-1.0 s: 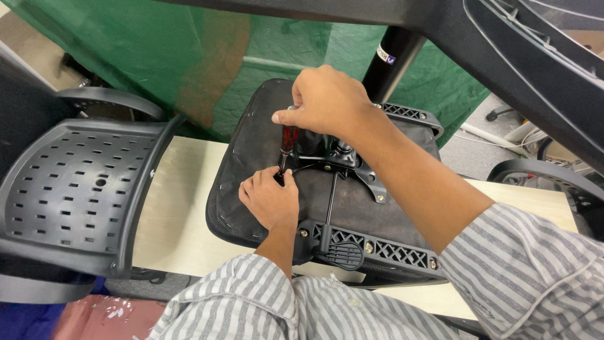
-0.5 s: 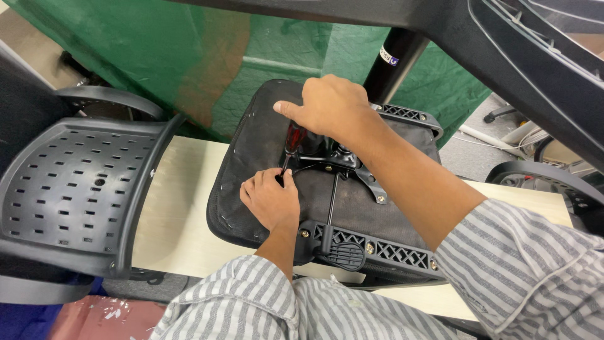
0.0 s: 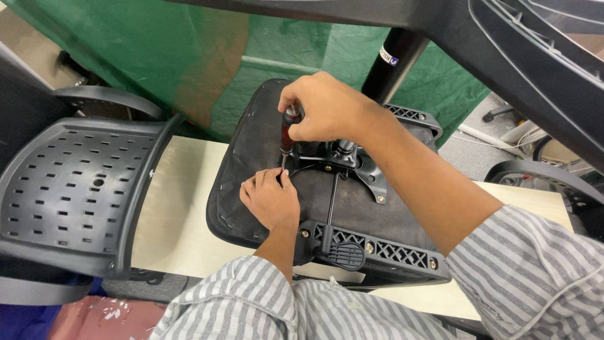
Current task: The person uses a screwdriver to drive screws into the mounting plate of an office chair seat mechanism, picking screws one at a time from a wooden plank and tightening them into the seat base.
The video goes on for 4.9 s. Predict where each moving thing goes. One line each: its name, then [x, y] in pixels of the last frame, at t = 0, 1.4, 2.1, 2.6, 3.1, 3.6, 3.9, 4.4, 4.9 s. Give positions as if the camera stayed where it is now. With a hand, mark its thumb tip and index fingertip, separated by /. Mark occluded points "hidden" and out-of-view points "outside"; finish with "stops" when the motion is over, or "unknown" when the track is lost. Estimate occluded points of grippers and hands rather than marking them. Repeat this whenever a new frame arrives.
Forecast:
red and black screwdriver: [287, 138] [302, 132] [305, 135] [304, 134] [300, 138] [299, 139] [306, 137] [301, 148] [295, 151]
left hand: [286, 172]/[279, 172] [293, 185]/[282, 169] [294, 188]/[284, 169] [292, 189]/[280, 169] [293, 189]/[280, 169] [296, 187]/[271, 164] [296, 183]/[261, 159] [296, 182]/[276, 158] [300, 188]/[278, 136]
right hand: [295, 131]/[285, 110] [302, 107]/[333, 115] [308, 102]/[337, 127] [315, 101]/[337, 131] [297, 124]/[318, 125] [300, 141]/[321, 133] [316, 145]/[325, 141] [306, 145]/[313, 148] [305, 141]/[301, 135]

